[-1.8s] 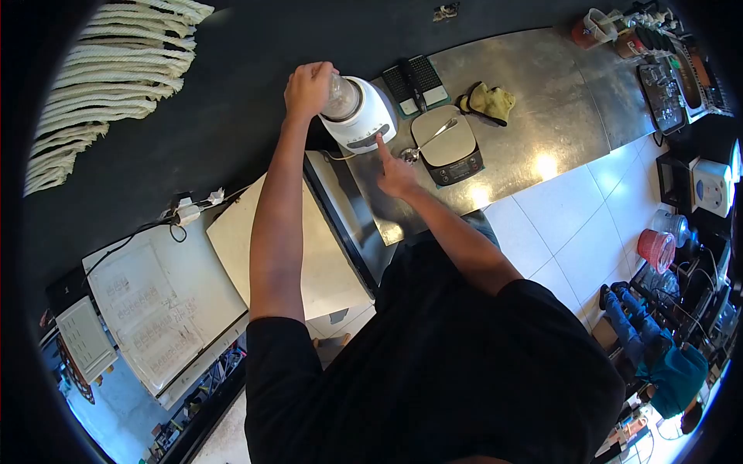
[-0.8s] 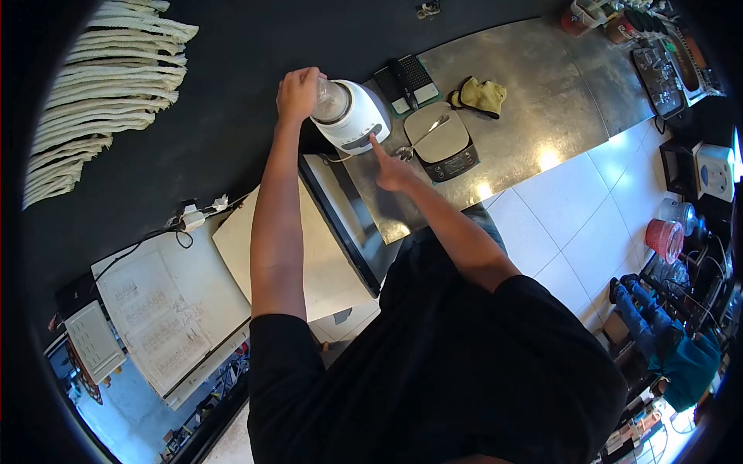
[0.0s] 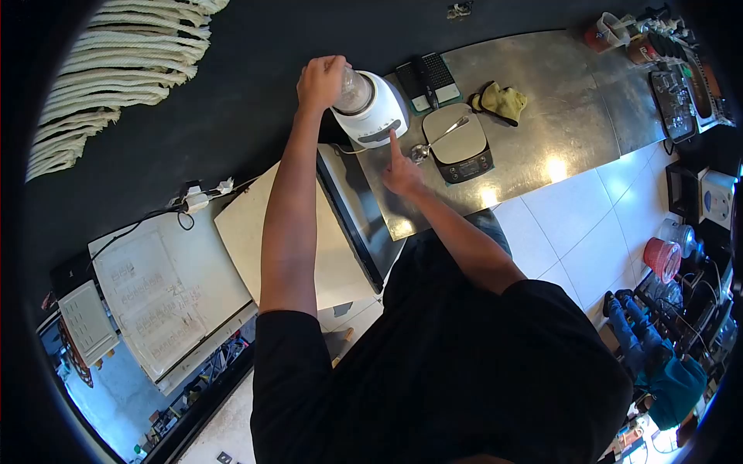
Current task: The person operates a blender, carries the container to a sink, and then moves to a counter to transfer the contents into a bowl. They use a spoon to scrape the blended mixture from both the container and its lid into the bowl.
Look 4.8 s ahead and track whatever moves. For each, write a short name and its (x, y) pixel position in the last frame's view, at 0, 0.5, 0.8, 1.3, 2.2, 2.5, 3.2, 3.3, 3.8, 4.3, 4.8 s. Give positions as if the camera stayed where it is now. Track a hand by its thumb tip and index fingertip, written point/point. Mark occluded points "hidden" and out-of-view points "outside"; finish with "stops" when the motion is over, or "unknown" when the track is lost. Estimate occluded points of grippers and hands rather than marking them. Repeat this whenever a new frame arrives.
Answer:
left hand: (341, 59)/(347, 64) (341, 58)/(345, 63) (305, 56)/(308, 55) (222, 197)/(215, 198) (214, 193)/(215, 195) (215, 193)/(216, 195) (248, 190)/(244, 185) (285, 175)/(283, 169) (368, 147)/(353, 142) (365, 142)/(352, 141) (365, 142)/(353, 141)
right hand: (388, 174)/(397, 128) (390, 167)/(393, 127) (389, 163)/(399, 131) (362, 112)/(371, 78) (325, 95)/(314, 74) (325, 96)/(314, 73) (325, 96)/(314, 73) (323, 96)/(314, 72) (324, 93)/(312, 72) (337, 97)/(312, 74) (343, 97)/(317, 71)

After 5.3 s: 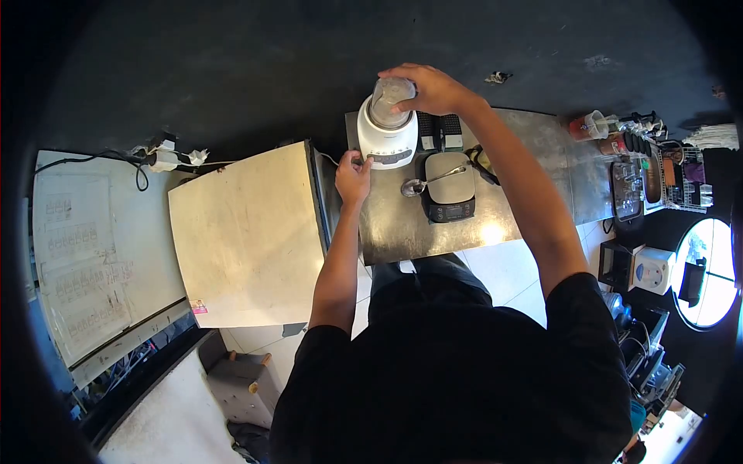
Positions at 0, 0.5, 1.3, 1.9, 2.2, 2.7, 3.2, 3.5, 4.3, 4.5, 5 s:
left hand: (372, 160)/(360, 155) (372, 159)/(359, 155) (372, 160)/(358, 155) (372, 159)/(358, 153) (373, 158)/(357, 152) (389, 141)/(363, 111) (396, 137)/(363, 109) (397, 137)/(365, 110) (395, 137)/(364, 111) (380, 156)/(351, 122) (381, 165)/(355, 141)

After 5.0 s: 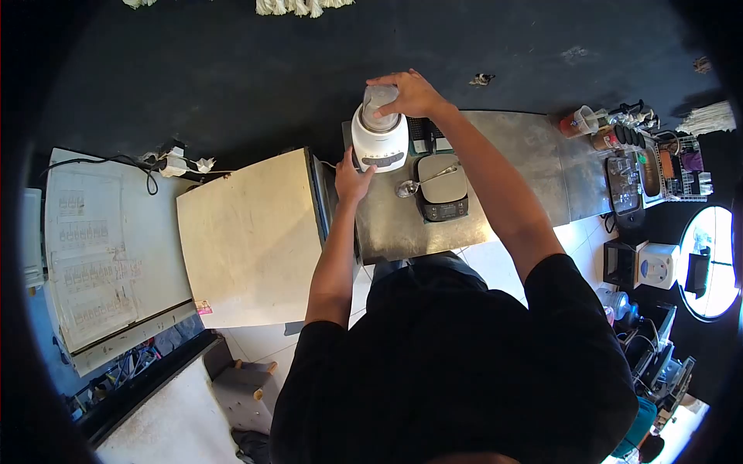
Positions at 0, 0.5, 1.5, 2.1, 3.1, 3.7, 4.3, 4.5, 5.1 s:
left hand: (375, 168)/(350, 146) (370, 165)/(350, 146) (382, 77)/(382, 80) (373, 77)/(377, 85) stops
right hand: (378, 118)/(370, 83) (376, 117)/(370, 83) (443, 129)/(446, 110) (400, 159)/(415, 135) stops

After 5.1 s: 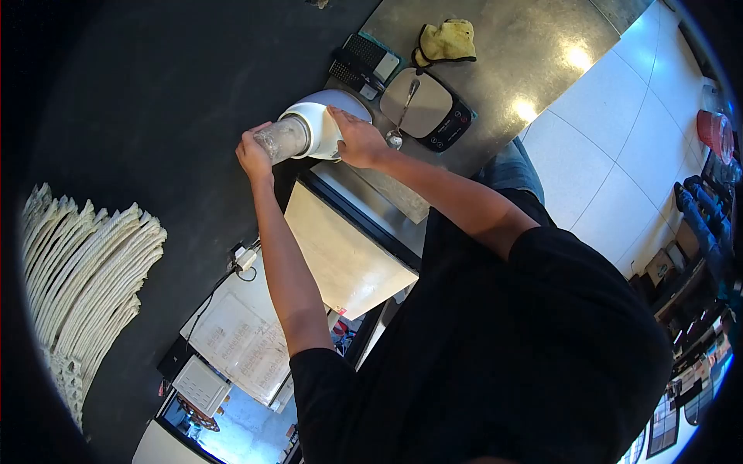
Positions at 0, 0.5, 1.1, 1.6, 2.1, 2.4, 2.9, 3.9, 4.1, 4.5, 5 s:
right hand: (343, 143)/(335, 106) (343, 142)/(333, 106) (343, 148)/(333, 106) (343, 148)/(333, 106) (342, 147)/(333, 106) (342, 147)/(333, 106) (340, 147)/(333, 107) (370, 195)/(351, 181) (366, 191)/(347, 176) (363, 183)/(345, 169) (364, 183)/(346, 168)

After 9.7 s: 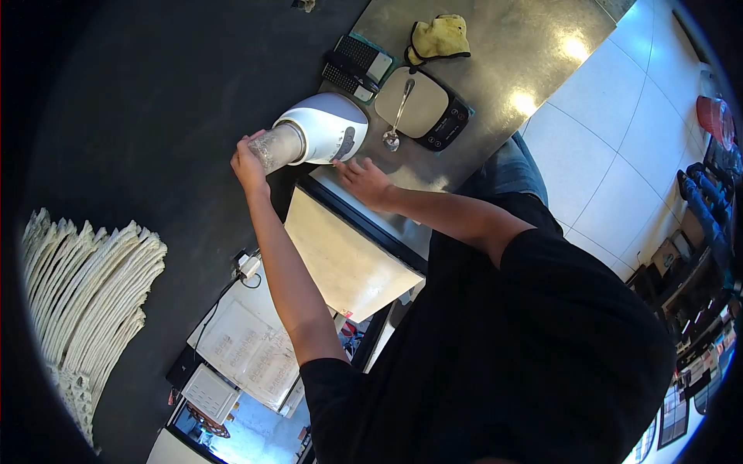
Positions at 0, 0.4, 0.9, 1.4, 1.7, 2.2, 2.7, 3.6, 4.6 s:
clear blender jar with white blade lid: (276, 147) (275, 148) (275, 147) (277, 147) (278, 146) (274, 148) (271, 150) (273, 151) (241, 190)
yellow cloth with black trim: (439, 38) (439, 38) (439, 38) (439, 38) (439, 38) (439, 38) (439, 38) (439, 38) (422, 16)
left hand: (244, 139)/(262, 130) (242, 139)/(261, 130) (243, 139)/(261, 131) (242, 139)/(262, 130) (242, 140)/(262, 130) (234, 139)/(250, 133) (272, 140)/(243, 144) (274, 135)/(245, 143) (235, 193)/(219, 207)
right hand: (362, 190)/(343, 173) (358, 186)/(345, 174) (359, 185)/(345, 172) (358, 186)/(348, 176) (354, 187)/(349, 176) (368, 206)/(348, 187) (377, 197)/(363, 174) (347, 152)/(332, 114) (445, 35)/(429, 12)

